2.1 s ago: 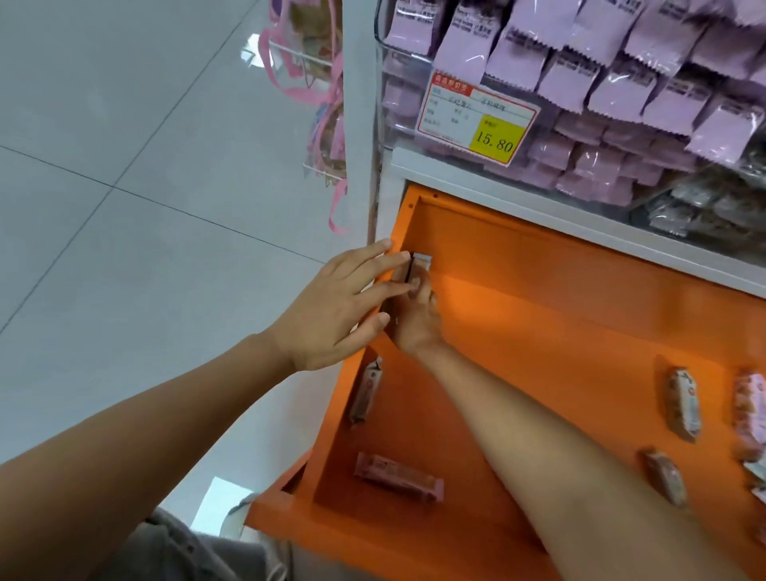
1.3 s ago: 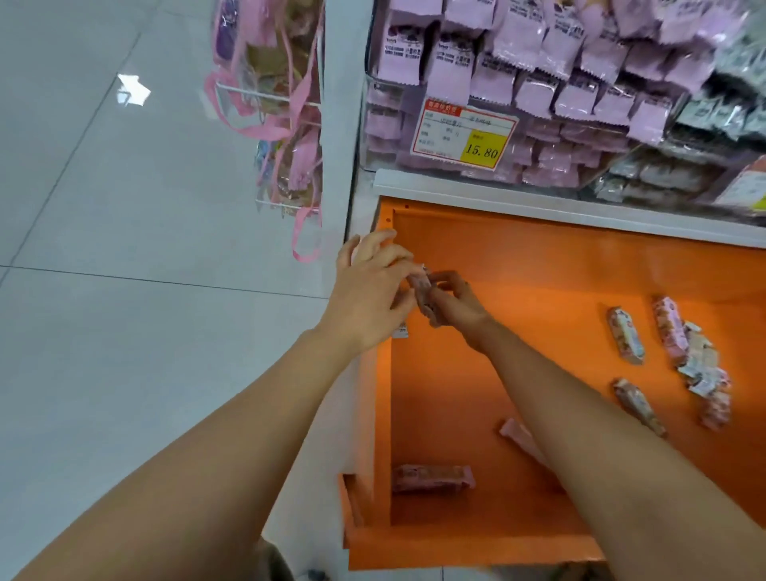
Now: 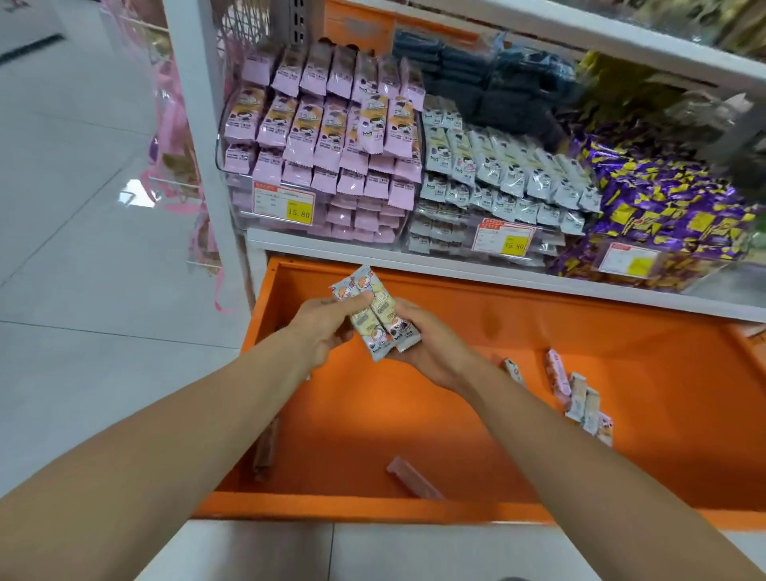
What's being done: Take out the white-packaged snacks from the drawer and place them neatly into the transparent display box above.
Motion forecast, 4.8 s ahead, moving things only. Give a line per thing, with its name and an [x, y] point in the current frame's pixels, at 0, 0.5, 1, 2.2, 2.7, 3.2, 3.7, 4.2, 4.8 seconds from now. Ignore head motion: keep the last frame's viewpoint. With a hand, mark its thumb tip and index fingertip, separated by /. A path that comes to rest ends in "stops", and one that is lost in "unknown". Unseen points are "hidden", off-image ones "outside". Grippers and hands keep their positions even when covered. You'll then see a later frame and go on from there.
pair of white snack packets: [376, 313] [416, 280] [501, 188] [474, 113] hidden hidden hidden hidden hidden
pair of white snack packets: [291, 352] [291, 352] [291, 352] [291, 352] [291, 352] [291, 352] [291, 352] [303, 346] [332, 314]
left hand: [376, 299]/[366, 303] [421, 269]/[405, 279] [467, 165]/[452, 185] [420, 156]/[415, 141] [384, 212]/[384, 195] [282, 345]/[283, 331] [276, 340]/[291, 314] [274, 341]/[292, 318] [309, 299]/[298, 285]
right hand: [387, 305]/[368, 304] [404, 315]/[426, 267] [508, 209]/[531, 176] [473, 112]/[486, 115] [448, 131]/[441, 139] [323, 312]/[320, 313] [270, 377]/[272, 344] [302, 377]/[316, 351] [342, 341]/[349, 311]

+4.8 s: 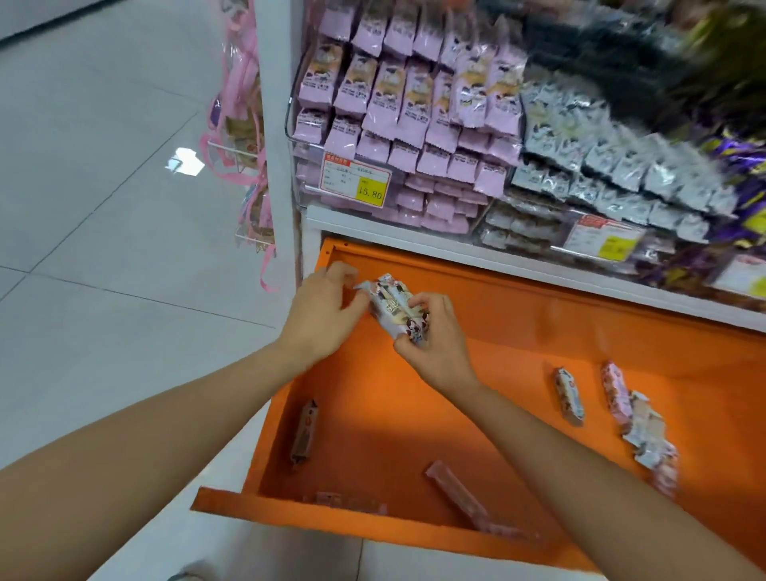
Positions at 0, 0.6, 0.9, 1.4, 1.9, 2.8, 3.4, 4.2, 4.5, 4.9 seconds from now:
pair of white snack packets: [397, 309] [533, 267] [619, 197] [710, 90] [635, 94] hidden hidden hidden hidden hidden
white snack packet: [569, 395] [569, 395] [569, 395] [569, 395] [569, 395] [569, 395] [569, 395] [569, 395] [563, 387] [535, 376]
left hand: [369, 289]/[357, 271] [511, 234]/[475, 246] [590, 147]/[558, 177] [605, 164]/[599, 124] [593, 165]/[578, 131] [513, 258]/[504, 253] [353, 345]/[355, 308] [435, 416]/[444, 380] [443, 415]/[443, 385] [530, 366]/[520, 375]
right hand: [399, 337]/[408, 305] [518, 302]/[556, 252] [594, 232]/[630, 190] [701, 104]/[727, 96] [611, 92]/[637, 110] [592, 157]/[583, 183] [441, 357]/[451, 338] [526, 377]/[527, 360] [566, 410]/[568, 375] [540, 386]/[535, 372]

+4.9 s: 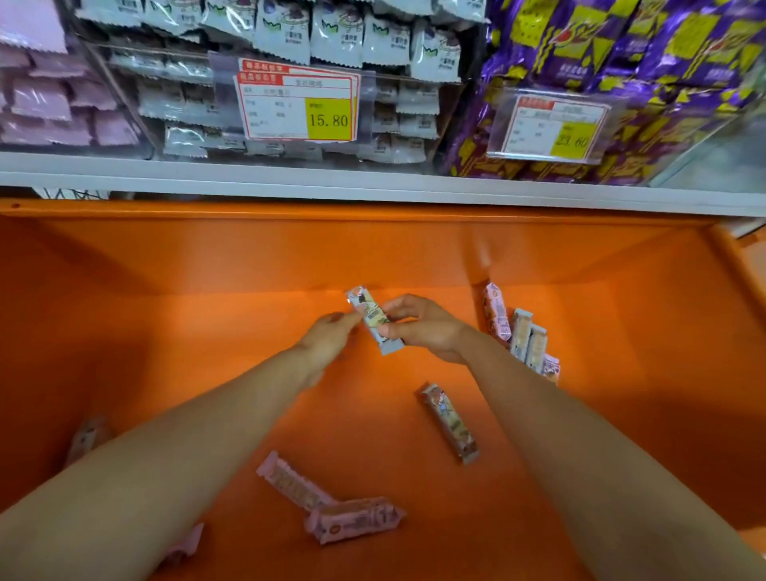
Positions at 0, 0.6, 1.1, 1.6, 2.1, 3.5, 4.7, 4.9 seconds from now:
white snack packet: [375, 320] [393, 340] [376, 341] [332, 322] [301, 291] outside hidden hidden
white snack packet: [519, 334] [509, 333] [471, 303] [354, 300] [328, 274] outside hidden hidden
left hand: [365, 309]/[366, 321] [393, 325]/[385, 331] [376, 326]/[376, 332] [333, 304]/[337, 305] [316, 268]/[309, 272] [165, 2]/outside outside outside
right hand: [379, 331]/[381, 313] [491, 336]/[525, 320] [467, 317]/[467, 306] [365, 302]/[350, 296] [329, 285]/[335, 271] outside outside outside

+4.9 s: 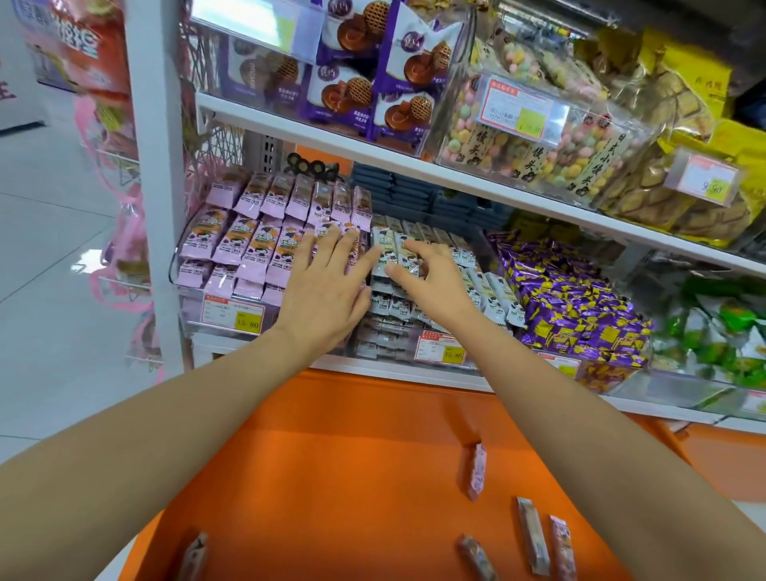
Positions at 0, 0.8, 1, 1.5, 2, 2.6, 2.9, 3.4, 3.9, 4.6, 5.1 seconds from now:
pink snack packet: [478, 470] [478, 470] [478, 470] [478, 470] [478, 470] [478, 470] [472, 463] [420, 473] [432, 485] [416, 490] [407, 476]
white snack packet: [533, 535] [533, 535] [533, 535] [533, 535] [533, 535] [533, 535] [533, 535] [533, 535] [533, 535] [484, 488] [440, 457]
left hand: [367, 282]/[365, 248] [430, 288]/[428, 264] [421, 293]/[416, 274] [419, 296]/[414, 276] [430, 433]/[437, 426] [385, 518]/[398, 489] [383, 517]/[387, 492] [410, 466]/[410, 475] [421, 475]/[422, 482] [414, 503]/[409, 487] [410, 483]/[390, 444]
right hand: [386, 263]/[404, 242] [501, 254]/[509, 244] [495, 252]/[503, 245] [485, 247]/[478, 247] [477, 345]/[473, 367] [457, 472]/[466, 459] [460, 481]/[459, 468] [427, 503]/[417, 478] [514, 518]/[526, 497] [471, 512]/[487, 483] [442, 479]/[433, 453]

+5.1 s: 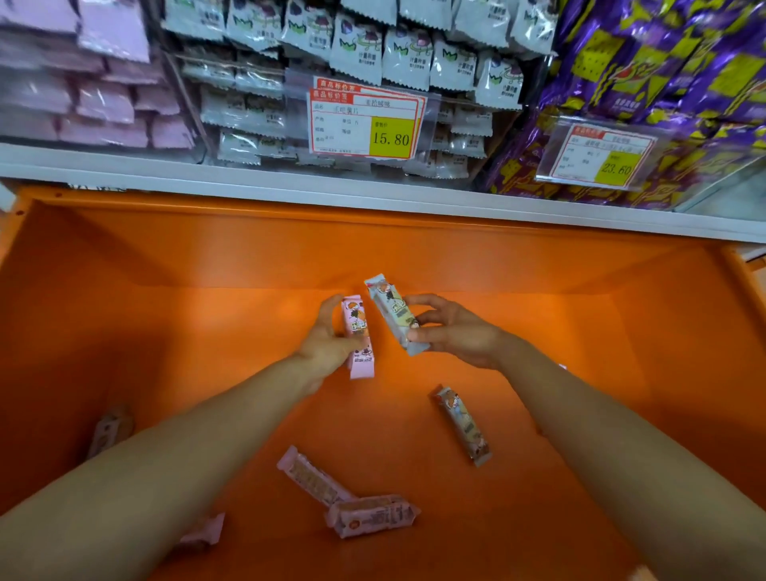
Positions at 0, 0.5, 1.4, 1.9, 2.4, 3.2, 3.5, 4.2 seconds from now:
pink snack packet: [358, 337] [301, 338] hidden hidden hidden outside outside hidden
white snack packet: [396, 314] [291, 310] hidden hidden hidden hidden hidden hidden
left hand: [368, 342]/[347, 298] [347, 296]/[341, 258] outside outside outside outside outside [276, 461]/[311, 434]
right hand: [408, 336]/[401, 306] [370, 325]/[371, 283] outside outside outside outside outside [428, 397]/[432, 366]

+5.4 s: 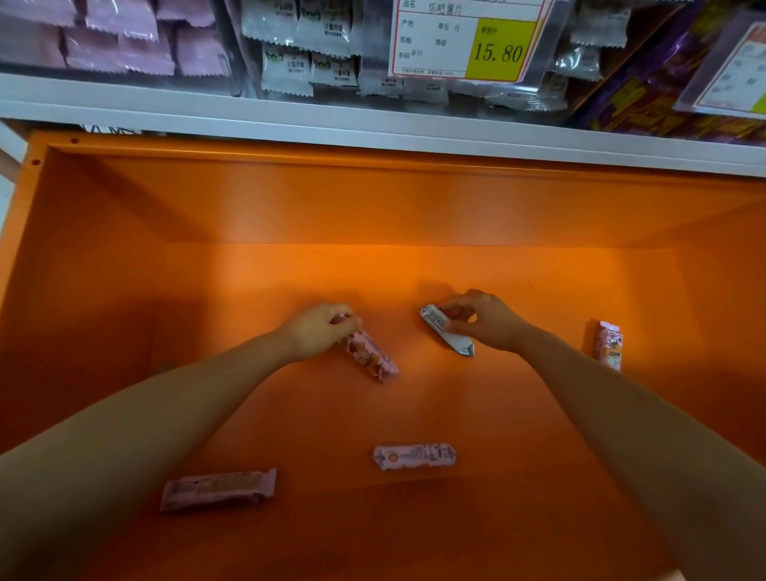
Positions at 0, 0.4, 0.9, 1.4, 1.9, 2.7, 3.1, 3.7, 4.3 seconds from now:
white snack packet: [446, 329] [443, 315] [409, 291] [372, 274] [377, 238] outside outside hidden hidden
pink snack packet: [367, 352] [367, 339] [356, 312] [333, 289] [296, 262] hidden hidden hidden hidden
left hand: [361, 320]/[355, 329] [370, 326]/[340, 334] [354, 289]/[356, 294] [347, 250]/[349, 245] [334, 195]/[336, 197] unknown
right hand: [445, 325]/[440, 307] [441, 339]/[443, 306] [420, 297]/[413, 281] [380, 273]/[373, 256] [360, 261]/[355, 218] outside outside unknown

